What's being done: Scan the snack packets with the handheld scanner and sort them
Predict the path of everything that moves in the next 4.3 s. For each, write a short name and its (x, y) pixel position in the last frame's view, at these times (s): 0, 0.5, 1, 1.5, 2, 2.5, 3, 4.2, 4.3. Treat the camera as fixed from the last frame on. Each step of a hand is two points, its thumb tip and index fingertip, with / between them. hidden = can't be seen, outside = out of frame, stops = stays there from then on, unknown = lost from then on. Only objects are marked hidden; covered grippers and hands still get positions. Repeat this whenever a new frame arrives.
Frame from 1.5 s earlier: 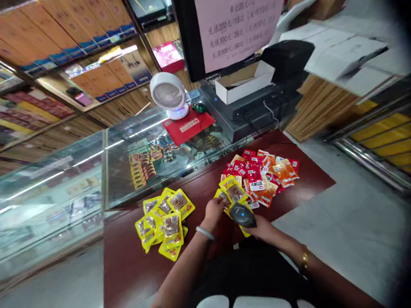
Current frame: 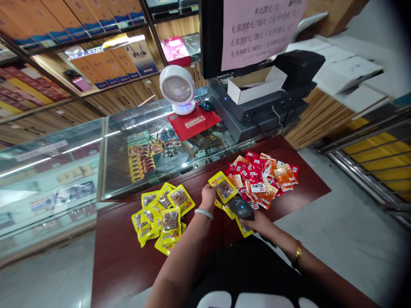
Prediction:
black handheld barcode scanner: (241, 209) (211, 221) (222, 219) (236, 219) (224, 210) (224, 214) (243, 217) (205, 222) (218, 219)
yellow snack packet: (223, 187) (195, 204) (178, 203) (170, 217) (170, 217) (170, 217) hidden hidden hidden
yellow snack packet: hidden (221, 201) (221, 201) (222, 201) (210, 205) (146, 217) (174, 209) hidden hidden
yellow snack packet: hidden hidden hidden hidden hidden (222, 200) (227, 203) (169, 209) (160, 210)
left hand: (218, 184)/(217, 186) (188, 202)/(190, 205) (180, 211)/(176, 205) (212, 198)/(212, 198) (202, 207)/(202, 209) (157, 214)/(151, 213) (221, 202)/(214, 197) unknown
right hand: (239, 221)/(240, 213) (212, 236)/(208, 223) (224, 233)/(222, 220) (235, 232)/(234, 221) (224, 223)/(223, 213) (224, 227)/(222, 216) (242, 229)/(241, 220) (207, 237)/(203, 223) (220, 233)/(218, 221)

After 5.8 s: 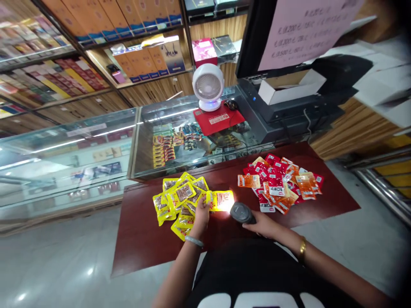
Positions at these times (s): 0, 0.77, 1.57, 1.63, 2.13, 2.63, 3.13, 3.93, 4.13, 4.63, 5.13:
black handheld barcode scanner: (242, 214) (230, 209) (271, 194) (271, 194) (263, 188) (260, 192) (269, 193) (259, 190) (260, 194) (269, 195) (257, 198)
yellow snack packet: (220, 201) (178, 195) stops
orange snack packet: (249, 181) (249, 181) (249, 181) (250, 180) (241, 184) (225, 180) (222, 169) stops
red snack packet: hidden hidden hidden hidden hidden hidden (254, 179) (239, 187) (223, 184) (218, 182) (218, 182)
red snack packet: hidden hidden hidden hidden hidden hidden hidden hidden hidden (247, 172) (233, 185)
left hand: (210, 200)/(207, 197) (171, 208)/(162, 208) (246, 180)/(246, 172) (246, 181)/(245, 174) (244, 189)/(237, 186) (225, 182)/(220, 183) (254, 179)/(251, 174) (239, 189)/(235, 188) (224, 184)/(219, 181) (249, 172)/(245, 171) (233, 183)/(230, 183)
right hand: (243, 226)/(239, 214) (230, 224)/(228, 210) (270, 204)/(267, 195) (271, 203)/(268, 195) (263, 196)/(260, 190) (262, 200)/(257, 191) (269, 201)/(265, 194) (260, 199)/(255, 193) (262, 204)/(255, 192) (269, 204)/(265, 196) (260, 209)/(254, 201)

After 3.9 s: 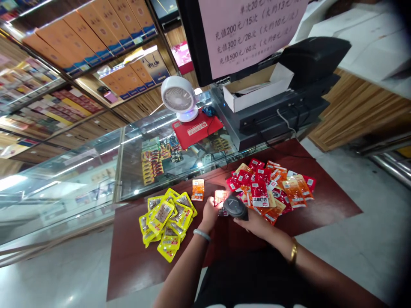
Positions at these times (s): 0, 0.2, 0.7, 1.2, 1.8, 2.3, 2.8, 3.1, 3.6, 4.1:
black handheld barcode scanner: (235, 208) (235, 213) (249, 211) (236, 216) (253, 223) (280, 217) (255, 210) (249, 228) (267, 231) (245, 218)
red snack packet: (220, 202) (203, 201) (197, 199) stops
red snack packet: hidden hidden (233, 181) (217, 198) (205, 202) (209, 203) stops
red snack packet: hidden hidden hidden hidden hidden hidden (236, 201) (204, 213) (202, 221) (202, 221)
orange snack packet: hidden hidden hidden hidden hidden hidden (266, 204) (266, 204) (266, 204) (227, 213)
left hand: (221, 203)/(217, 203) (205, 200)/(199, 198) (232, 182)/(229, 181) (214, 198)/(212, 198) (221, 204)/(218, 201) (259, 197)/(250, 191) (237, 208)/(232, 207) (206, 213)/(197, 206) (253, 207)/(250, 197) (230, 223)/(224, 215)
right hand: (235, 219)/(232, 211) (236, 225)/(231, 211) (248, 222)/(246, 212) (237, 230)/(233, 219) (253, 236)/(248, 223) (275, 225)/(275, 220) (253, 223)/(250, 213) (252, 243)/(247, 229) (266, 244)/(263, 232) (244, 231)/(241, 222)

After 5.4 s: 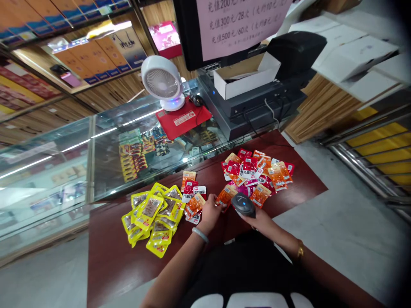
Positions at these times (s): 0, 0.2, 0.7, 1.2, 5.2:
black handheld barcode scanner: (243, 205) (229, 208) (241, 215) (248, 213) (237, 196)
orange snack packet: (227, 196) (209, 202) (194, 219) stops
red snack packet: hidden (233, 195) (233, 195) (233, 199) (192, 197)
left hand: (224, 204)/(218, 199) (211, 210)/(204, 206) (228, 205)/(223, 194) (225, 198)/(226, 195) (224, 190)/(219, 182)
right hand: (241, 215)/(239, 207) (229, 220)/(227, 210) (240, 226)/(238, 215) (246, 224)/(244, 213) (234, 207)/(233, 200)

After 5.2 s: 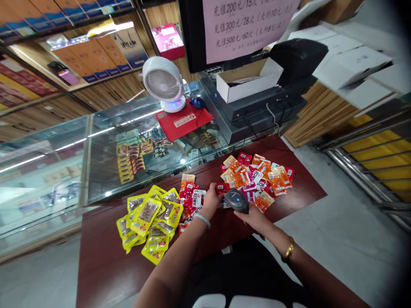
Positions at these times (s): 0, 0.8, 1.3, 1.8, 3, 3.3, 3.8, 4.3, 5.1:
black handheld barcode scanner: (237, 201) (242, 205) (246, 207) (232, 211) (228, 213) (232, 215) (252, 219) (240, 223) (238, 213)
red snack packet: (222, 190) (192, 200) (192, 200) hidden hidden hidden hidden hidden hidden
orange snack packet: (230, 178) (230, 178) (231, 182) (196, 194) hidden hidden hidden hidden hidden
orange snack packet: hidden hidden hidden (228, 182) (205, 192) (192, 192) (179, 203) stops
magenta snack packet: hidden hidden hidden (243, 197) (243, 197) (243, 197) (244, 198) (225, 200) (193, 198)
left hand: (224, 194)/(218, 186) (231, 185)/(229, 174) (227, 185)/(226, 182) (193, 198)/(190, 196) (205, 196)/(201, 193) (197, 194)/(194, 187) (239, 199)/(236, 193) (220, 200)/(217, 197) (232, 198)/(226, 190)

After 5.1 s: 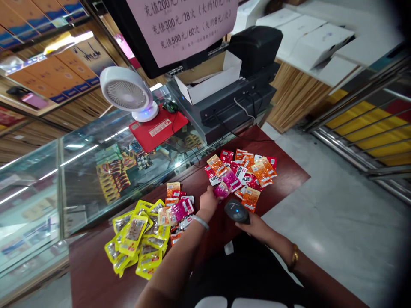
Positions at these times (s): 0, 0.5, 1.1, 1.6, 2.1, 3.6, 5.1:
black handheld barcode scanner: (224, 214) (222, 208) (225, 205) (223, 201) (210, 205) (269, 229) hidden
magenta snack packet: (222, 190) (204, 203) (197, 225) (191, 247) stops
red snack packet: (213, 175) (213, 175) (213, 175) (205, 189) (195, 198) (168, 217) (168, 217)
magenta snack packet: (231, 180) (231, 180) (231, 180) (231, 180) (231, 180) (231, 180) (207, 199)
left hand: (220, 198)/(213, 191) (203, 212)/(196, 205) (218, 176)/(205, 165) (203, 193)/(198, 186) (194, 209)/(184, 199) (249, 205)/(241, 200) (209, 186)/(203, 178)

